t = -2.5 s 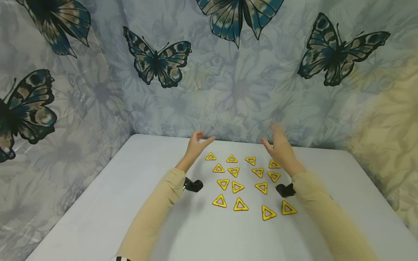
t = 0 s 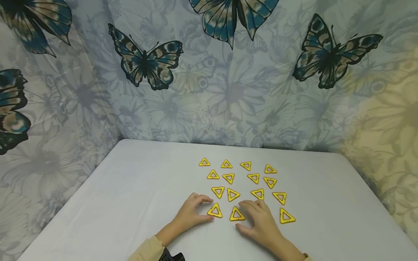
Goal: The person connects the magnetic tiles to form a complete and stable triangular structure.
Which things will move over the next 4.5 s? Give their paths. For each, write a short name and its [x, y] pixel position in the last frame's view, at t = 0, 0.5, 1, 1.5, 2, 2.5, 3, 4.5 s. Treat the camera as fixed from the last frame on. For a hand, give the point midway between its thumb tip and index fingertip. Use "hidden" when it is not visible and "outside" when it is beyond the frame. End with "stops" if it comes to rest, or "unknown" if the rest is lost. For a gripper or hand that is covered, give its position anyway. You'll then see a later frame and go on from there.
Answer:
yellow and red triangular magnetic tile: [215, 211] [214, 216] [212, 216] [210, 217] [209, 215] [211, 214] [209, 215] [221, 225]
yellow and red triangular magnetic tile: [236, 215] [236, 216] [237, 215] [237, 215] [235, 213] [235, 213] [237, 215] [234, 226]
left hand: [220, 211] [220, 215] [216, 216] [216, 215] [219, 216] [220, 214] [219, 215] [229, 227]
right hand: [243, 217] [243, 218] [243, 216] [242, 217] [241, 215] [240, 214] [241, 217] [236, 228]

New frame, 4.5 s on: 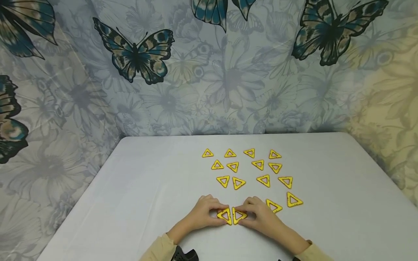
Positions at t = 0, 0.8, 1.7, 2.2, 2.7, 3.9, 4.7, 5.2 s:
yellow and red triangular magnetic tile: [273, 207] [273, 207] [273, 207] [273, 207] [273, 207] [270, 207] [262, 208] [254, 213]
right hand: [241, 217] [242, 222] [244, 222] [244, 222] [263, 212] [273, 210] [264, 210] [257, 215]

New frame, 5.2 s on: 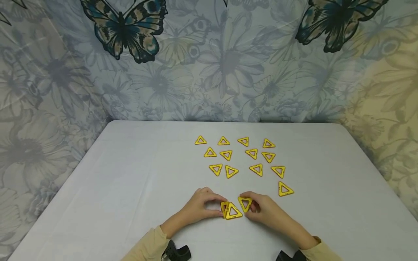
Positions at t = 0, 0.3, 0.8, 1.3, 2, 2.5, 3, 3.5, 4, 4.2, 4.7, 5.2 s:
yellow and red triangular magnetic tile: [224, 208] [224, 208] [224, 208] [224, 206] [226, 208] [227, 209] [228, 210] [236, 221] [233, 215] stops
yellow and red triangular magnetic tile: [233, 212] [233, 211] [233, 212] [232, 210] [232, 211] [232, 213] [234, 215] [240, 219] [237, 211] [237, 211] stops
yellow and red triangular magnetic tile: [245, 204] [242, 205] [239, 205] [236, 204] [234, 206] [234, 207] [234, 208] [232, 215] [230, 210] stops
left hand: [231, 209] [231, 209] [231, 209] [231, 207] [233, 209] [235, 211] [236, 213] [239, 218] [236, 215] [236, 213] [236, 215] [236, 218]
right hand: [248, 206] [245, 207] [244, 203] [244, 207] [243, 209] [241, 210] [241, 209] [239, 210] [241, 209] [239, 213] stops

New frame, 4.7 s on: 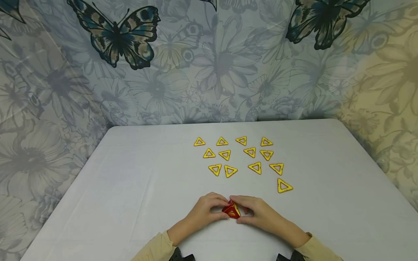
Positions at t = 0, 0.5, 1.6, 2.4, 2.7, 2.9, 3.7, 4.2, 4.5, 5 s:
yellow and red triangular magnetic tile: [228, 207] [228, 207] [228, 204] [229, 200] stops
yellow and red triangular magnetic tile: [283, 186] [283, 186] [283, 186] [283, 186] [283, 186] [283, 186] [283, 185] [283, 185] [280, 186] [272, 189]
left hand: [235, 213] [235, 216] [235, 212] [234, 204] stops
right hand: [239, 211] [240, 213] [243, 212] [251, 203] [271, 188] [292, 178] [286, 185] [285, 186] [282, 187] [274, 190]

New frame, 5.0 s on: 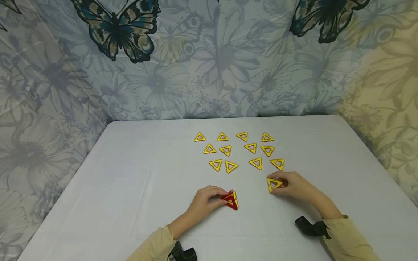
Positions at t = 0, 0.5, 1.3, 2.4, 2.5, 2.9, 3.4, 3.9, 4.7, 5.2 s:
yellow and red triangular magnetic tile: [273, 185] [258, 194] [247, 198] [241, 201] [240, 201] [238, 202] [238, 203] [238, 205] [238, 203] [236, 197]
right hand: [275, 187] [260, 195] [248, 200] [243, 202] [242, 203] [241, 203] [240, 204] [242, 207] [242, 205] [245, 202]

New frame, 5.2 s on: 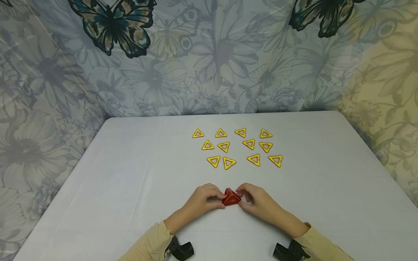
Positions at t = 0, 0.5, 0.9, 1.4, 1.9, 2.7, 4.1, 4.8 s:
yellow and red triangular magnetic tile: [232, 199] [231, 198] [231, 198] [219, 195] [200, 186] [176, 176] [173, 174] [173, 174]
yellow and red triangular magnetic tile: [227, 194] [227, 195] [226, 194] [215, 191] [197, 183] [173, 173] [170, 172] [170, 172]
yellow and red triangular magnetic tile: [233, 194] [232, 193] [231, 193] [220, 190] [203, 182] [180, 173] [176, 171] [176, 171]
left hand: [231, 204] [231, 205] [230, 203] [220, 199] [201, 189] [177, 178] [218, 168] [222, 163]
right hand: [243, 198] [243, 201] [242, 199] [241, 201] [240, 206] stops

